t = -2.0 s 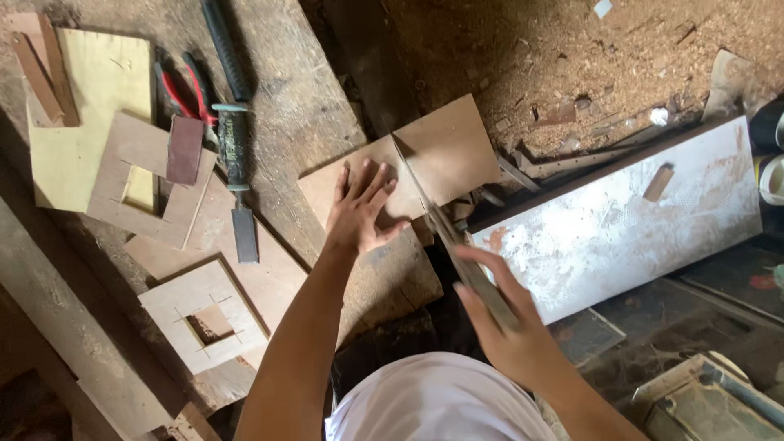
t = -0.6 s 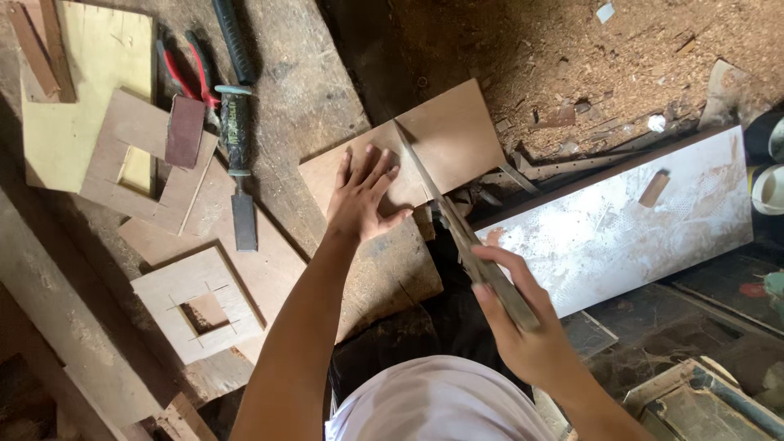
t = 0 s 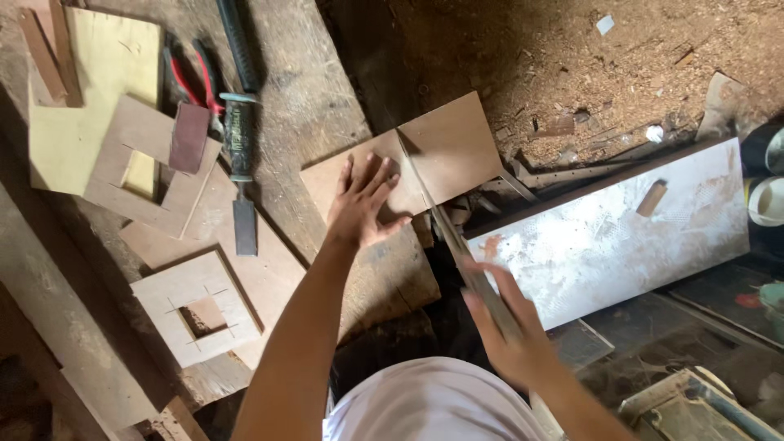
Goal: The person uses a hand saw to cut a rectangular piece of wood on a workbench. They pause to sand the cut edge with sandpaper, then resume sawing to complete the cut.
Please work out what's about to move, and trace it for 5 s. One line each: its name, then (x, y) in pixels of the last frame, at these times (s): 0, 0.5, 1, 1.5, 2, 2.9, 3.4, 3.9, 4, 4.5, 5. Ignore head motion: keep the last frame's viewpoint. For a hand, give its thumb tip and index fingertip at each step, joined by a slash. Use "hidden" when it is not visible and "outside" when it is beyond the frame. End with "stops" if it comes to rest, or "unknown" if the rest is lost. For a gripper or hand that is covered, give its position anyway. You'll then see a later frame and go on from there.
hand saw with wooden handle: (453, 243) (410, 150) (410, 150) (465, 248) (444, 217) (467, 239) (458, 241) (397, 137) (420, 172) (416, 155) (457, 230)
right hand: (467, 291)/(466, 260) (425, 200)/(422, 178) (427, 202)/(425, 180) (484, 301)/(481, 271) (461, 271)/(459, 239) (491, 296)/(488, 267) (476, 291)/(473, 262) (408, 188)/(404, 164) (434, 221)/(430, 193) (428, 198)/(424, 174) (477, 278)/(476, 247)

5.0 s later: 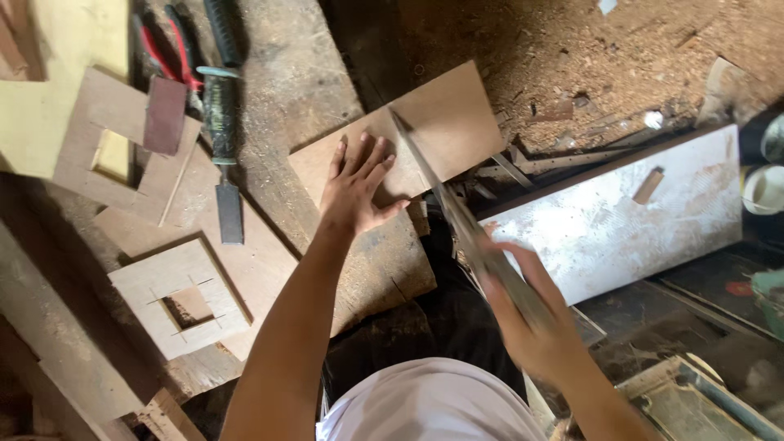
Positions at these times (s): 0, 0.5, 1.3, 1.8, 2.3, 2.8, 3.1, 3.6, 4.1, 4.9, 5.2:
hand saw with wooden handle: (459, 220) (470, 254) (465, 228) (461, 222) (404, 122) (425, 148) (425, 170) (397, 109) (429, 164) (399, 112) (475, 241)
right hand: (480, 272)/(479, 239) (483, 307)/(486, 268) (486, 287)/(481, 249) (477, 273)/(470, 235) (416, 174)/(408, 143) (432, 191)/(427, 155) (436, 223)/(431, 184) (404, 162)/(395, 132) (443, 218)/(438, 179) (405, 160)/(398, 128) (490, 297)/(485, 256)

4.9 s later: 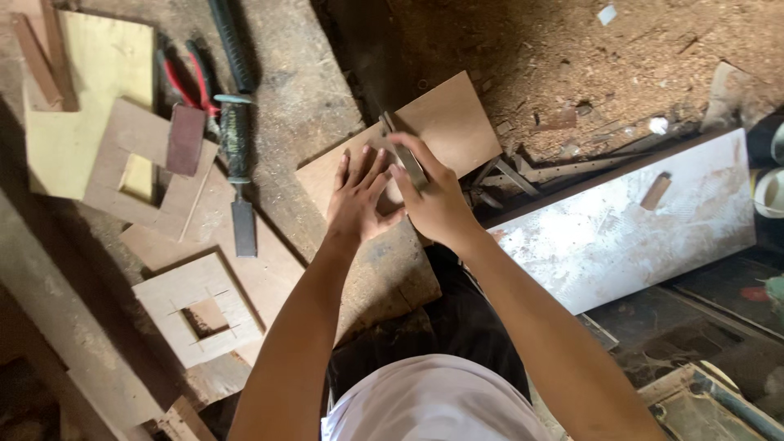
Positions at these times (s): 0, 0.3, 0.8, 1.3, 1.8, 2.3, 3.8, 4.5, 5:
hand saw with wooden handle: (392, 132) (467, 250) (408, 156) (392, 136) (456, 248) (452, 228) (411, 164) (418, 166) (403, 154)
rectangular light brown wooden board: (401, 157) (397, 157) (398, 157) (395, 154) (392, 148) (383, 141) (397, 169) stops
left hand: (408, 215)/(391, 165) (407, 214)/(388, 164) (407, 213)/(392, 164) (406, 213)/(390, 163) (406, 200)/(387, 154) (402, 199)/(366, 139) (406, 225)/(394, 170) (410, 224)/(404, 175) (408, 223)/(401, 174)
right hand: (399, 176)/(392, 147) (482, 302)/(478, 263) (426, 208)/(419, 179) (406, 179)/(400, 151) (473, 300)/(466, 258) (476, 290)/(475, 235) (432, 221)/(430, 187) (431, 216)/(428, 184) (419, 198)/(417, 166)

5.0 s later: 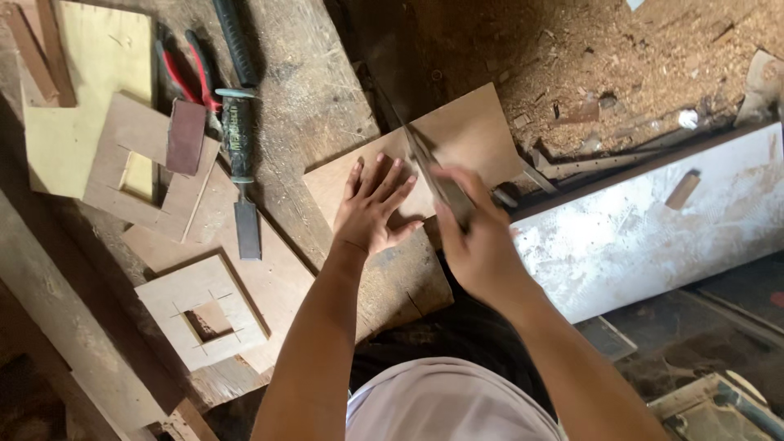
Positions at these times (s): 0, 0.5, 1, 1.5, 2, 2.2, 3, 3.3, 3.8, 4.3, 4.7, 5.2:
hand saw with wooden handle: (423, 159) (471, 245) (484, 254) (438, 179) (418, 148) (449, 211) (486, 267) (418, 152) (483, 253) (486, 278) (428, 160) (447, 206)
right hand: (438, 209)/(437, 173) (488, 297)/(484, 258) (502, 318)/(501, 275) (457, 242)/(456, 206) (428, 197)/(424, 168) (474, 274)/(471, 238) (503, 326)/(503, 289) (426, 200)/(423, 169) (499, 310)/(501, 278) (502, 342)/(508, 307) (439, 212)/(438, 186) (460, 263)/(461, 233)

